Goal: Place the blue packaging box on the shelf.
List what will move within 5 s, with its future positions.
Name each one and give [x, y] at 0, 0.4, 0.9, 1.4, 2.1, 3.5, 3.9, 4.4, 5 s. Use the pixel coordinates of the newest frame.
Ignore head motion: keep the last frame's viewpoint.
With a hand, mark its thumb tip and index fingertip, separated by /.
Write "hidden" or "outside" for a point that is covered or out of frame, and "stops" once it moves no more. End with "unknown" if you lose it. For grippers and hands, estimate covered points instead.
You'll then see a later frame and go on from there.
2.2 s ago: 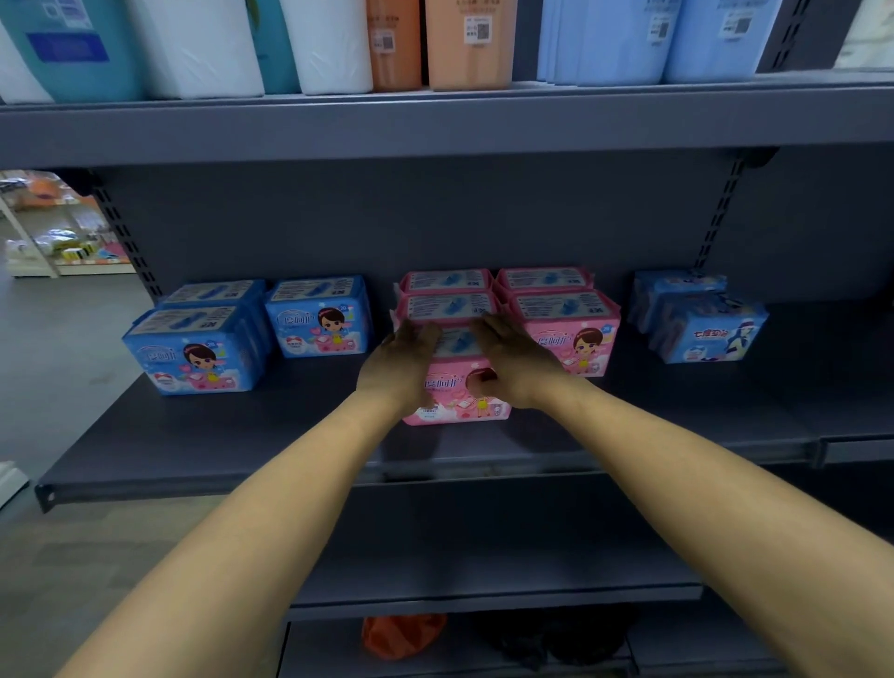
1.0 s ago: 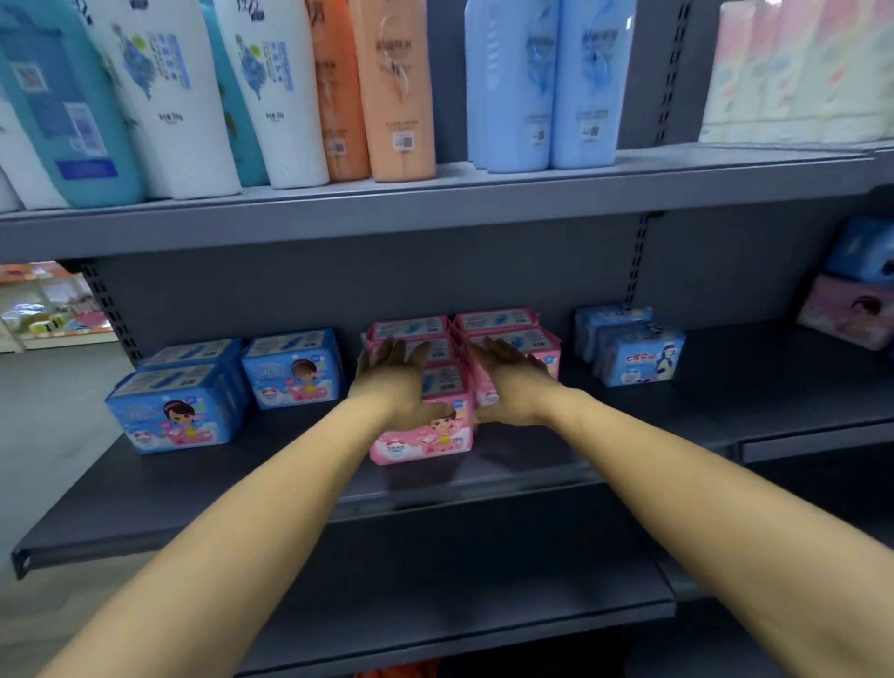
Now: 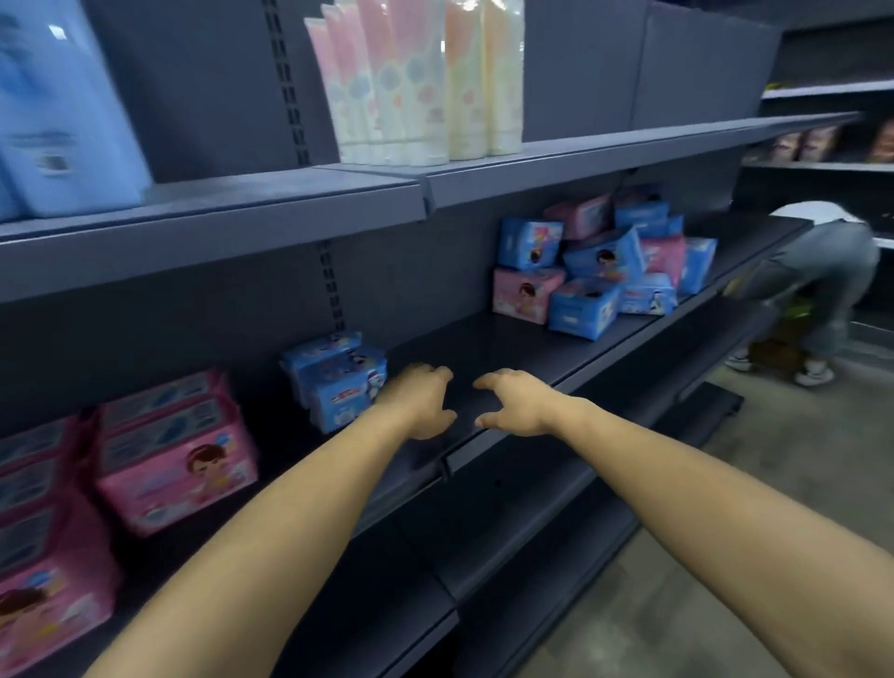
blue sanitary pad pack with cartoon girl: [605, 259] [605, 259] [605, 259] [600, 251] [594, 259] [521, 271] [459, 282] [386, 368] [67, 471]
left hand: [454, 410]/[448, 370] [496, 360]/[489, 330] [534, 325]/[512, 302] [566, 291]/[542, 279] [576, 298]/[550, 274] [516, 289]/[491, 270] [460, 296]/[405, 268] [399, 318]/[383, 336] outside/[49, 446]
right hand: [474, 419]/[474, 377] [527, 360]/[528, 338] [565, 301]/[570, 298] [605, 265]/[618, 249] [608, 264]/[626, 223] [550, 269]/[551, 229] [480, 274]/[488, 222] [378, 324]/[355, 281] [127, 501]/[105, 449]

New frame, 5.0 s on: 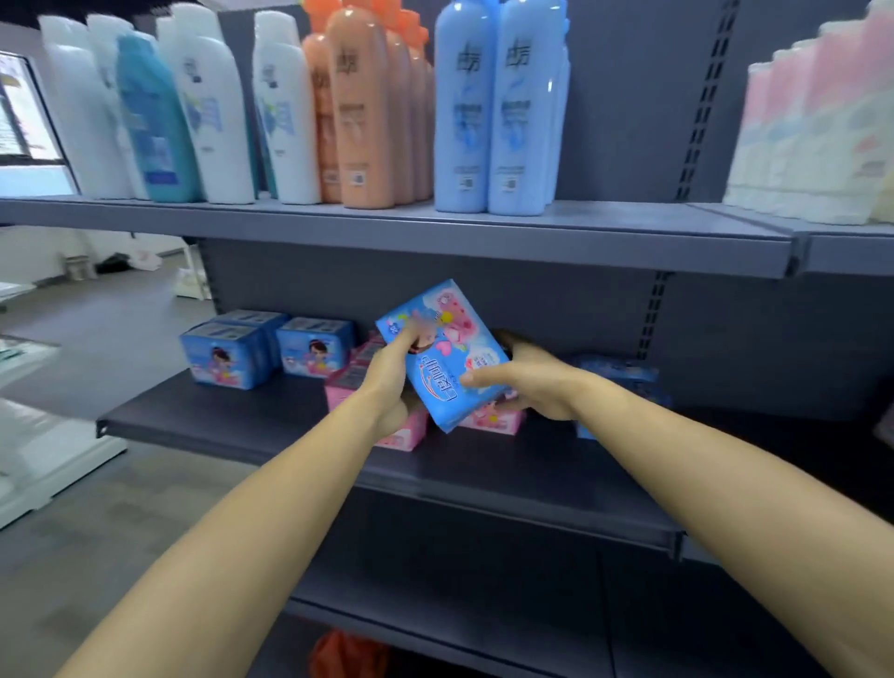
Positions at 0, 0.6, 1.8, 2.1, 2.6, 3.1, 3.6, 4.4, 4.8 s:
blue sanitary pad pack with cartoon girl: [443, 354] [399, 323] [278, 355] [283, 371] [286, 370] [261, 365] [273, 377] [272, 386] [281, 375]
left hand: [422, 322]/[443, 337] [375, 292]/[368, 311] [256, 340]/[254, 309] [257, 369]/[260, 333] [258, 373]/[266, 335] [271, 363]/[260, 338] [264, 340]/[258, 346] [246, 372]/[246, 355] [252, 362]/[255, 346]
right hand: [459, 384]/[462, 352] [426, 345]/[413, 280] [289, 365]/[303, 310] [290, 381]/[305, 328] [289, 373]/[286, 327] [275, 350]/[277, 299] [218, 384]/[272, 334] [271, 380]/[275, 359] [285, 369]/[300, 357]

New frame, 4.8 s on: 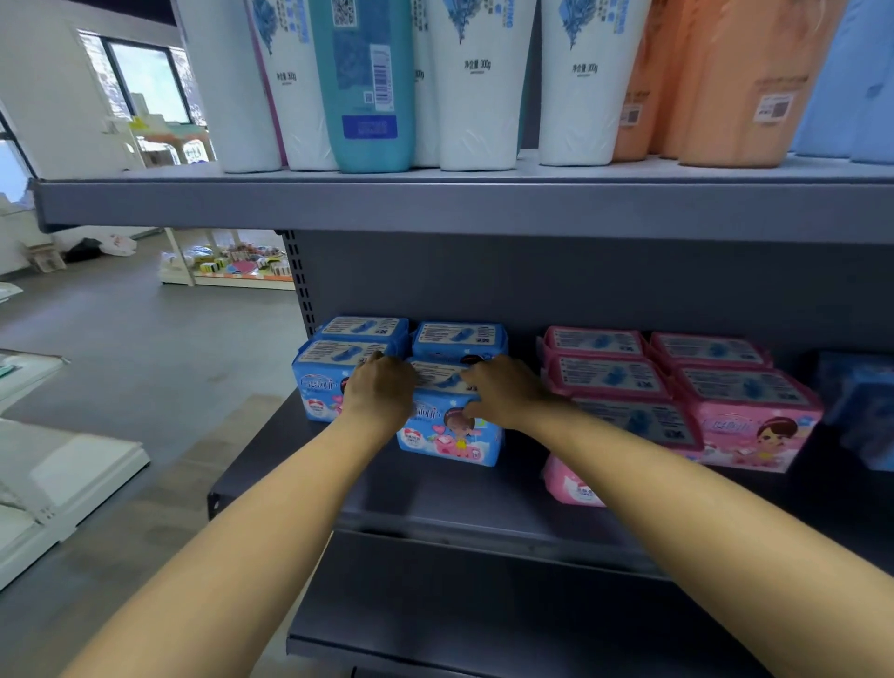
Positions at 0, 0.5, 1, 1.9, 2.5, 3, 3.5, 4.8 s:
blue sanitary pad pack with cartoon girl: [450, 414] [453, 399] [455, 391] [456, 390] [451, 389] [449, 388] [448, 389] [454, 384]
left hand: [406, 399]/[400, 374] [420, 388]/[410, 363] [429, 385]/[412, 359] [423, 409]/[426, 332] [425, 408]/[425, 344] [417, 411]/[426, 332] [419, 411]/[426, 326] [621, 392]/[617, 305]
right hand: [461, 408]/[470, 386] [463, 394]/[463, 365] [472, 386]/[469, 353] [470, 395]/[479, 338] [468, 403]/[482, 338] [472, 407]/[480, 336] [471, 410]/[481, 334] [621, 385]/[648, 314]

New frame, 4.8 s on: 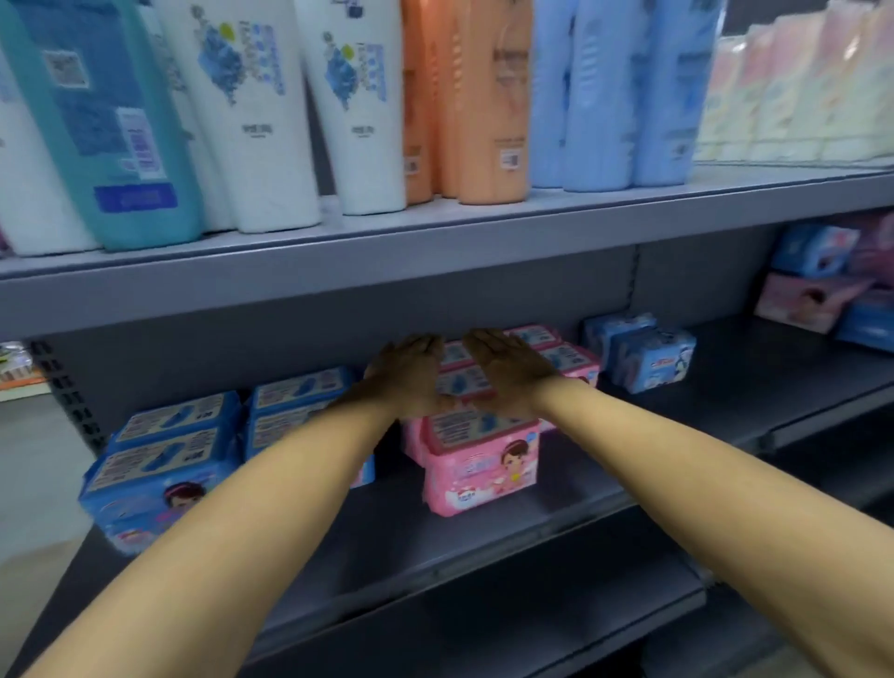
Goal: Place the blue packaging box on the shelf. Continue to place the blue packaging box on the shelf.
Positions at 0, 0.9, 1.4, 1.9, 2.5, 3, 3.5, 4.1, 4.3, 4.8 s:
blue sanitary pad pack with cartoon girl: [870, 320] [870, 320] [870, 320] [876, 321] [858, 340] [859, 342] [845, 340] [812, 358] [802, 355] [799, 358]
left hand: [464, 399]/[439, 325] [801, 373]/[791, 316] [860, 342]/[847, 296] [885, 320]/[855, 295] outside/[860, 307] outside/[869, 310] outside/[860, 294] [880, 329]/[854, 301] [828, 321]/[828, 310] [811, 333]/[819, 286]
right hand: [462, 393]/[464, 327] [827, 392]/[830, 337] outside outside outside outside outside [845, 288]/[832, 306] [829, 299]/[823, 313] [855, 334]/[816, 301]

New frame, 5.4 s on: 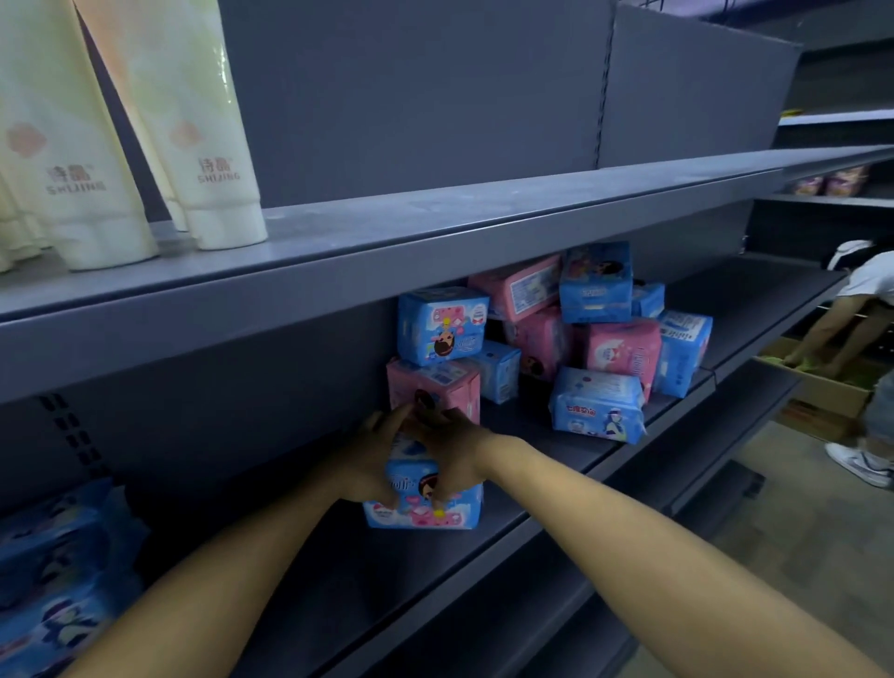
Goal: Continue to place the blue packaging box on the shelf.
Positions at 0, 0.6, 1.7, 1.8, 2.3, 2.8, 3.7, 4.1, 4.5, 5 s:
blue sanitary pad pack with cartoon girl: [423, 482] [405, 495] outside outside outside outside hidden hidden hidden hidden
left hand: [395, 499]/[405, 396] [375, 511]/[376, 415] outside/[166, 564] outside/[142, 585] outside outside unknown
right hand: [433, 499]/[399, 413] [414, 497]/[386, 416] outside/[192, 597] outside/[168, 615] outside outside unknown

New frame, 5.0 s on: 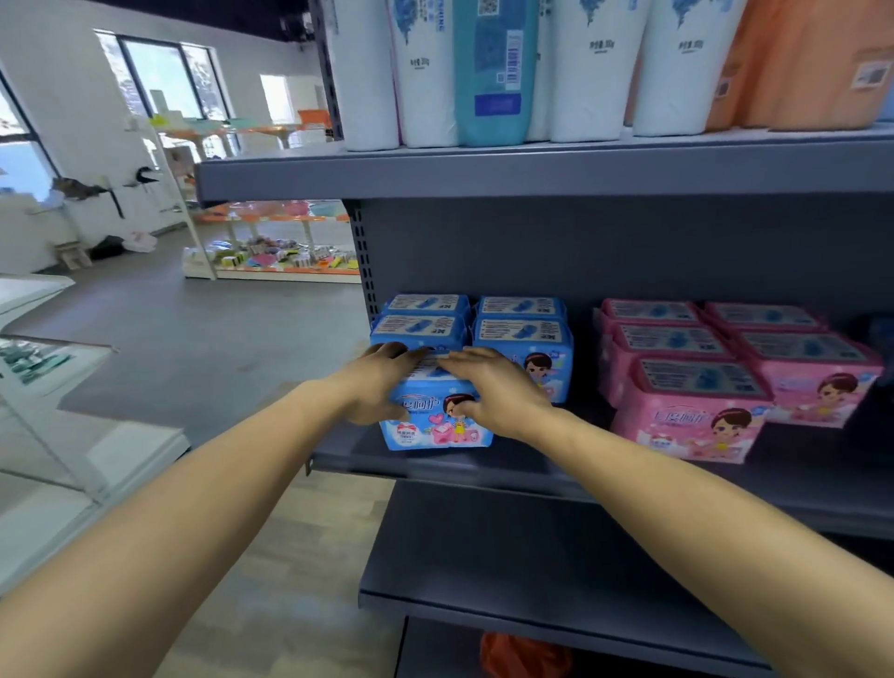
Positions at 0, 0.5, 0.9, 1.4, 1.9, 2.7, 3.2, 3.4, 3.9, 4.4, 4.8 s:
blue sanitary pad pack with cartoon girl: [436, 405] [414, 405] [409, 399] [404, 394] [402, 386] stops
left hand: [410, 411]/[427, 339] [393, 410]/[411, 341] [383, 407]/[386, 330] [371, 399]/[375, 356] [370, 391]/[376, 347] [375, 401]/[382, 349] [376, 394]/[381, 325] [388, 396]/[409, 327] [388, 396]/[410, 326] [387, 392]/[411, 324] [426, 391]/[420, 308]
right hand: [452, 404]/[439, 350] [427, 404]/[421, 352] [420, 405]/[445, 333] [413, 403]/[454, 337] [404, 389]/[449, 332] [409, 392]/[446, 331] [405, 385]/[439, 327] [405, 385]/[416, 330] [414, 391]/[418, 329] [425, 396]/[418, 327] [410, 392]/[436, 312]

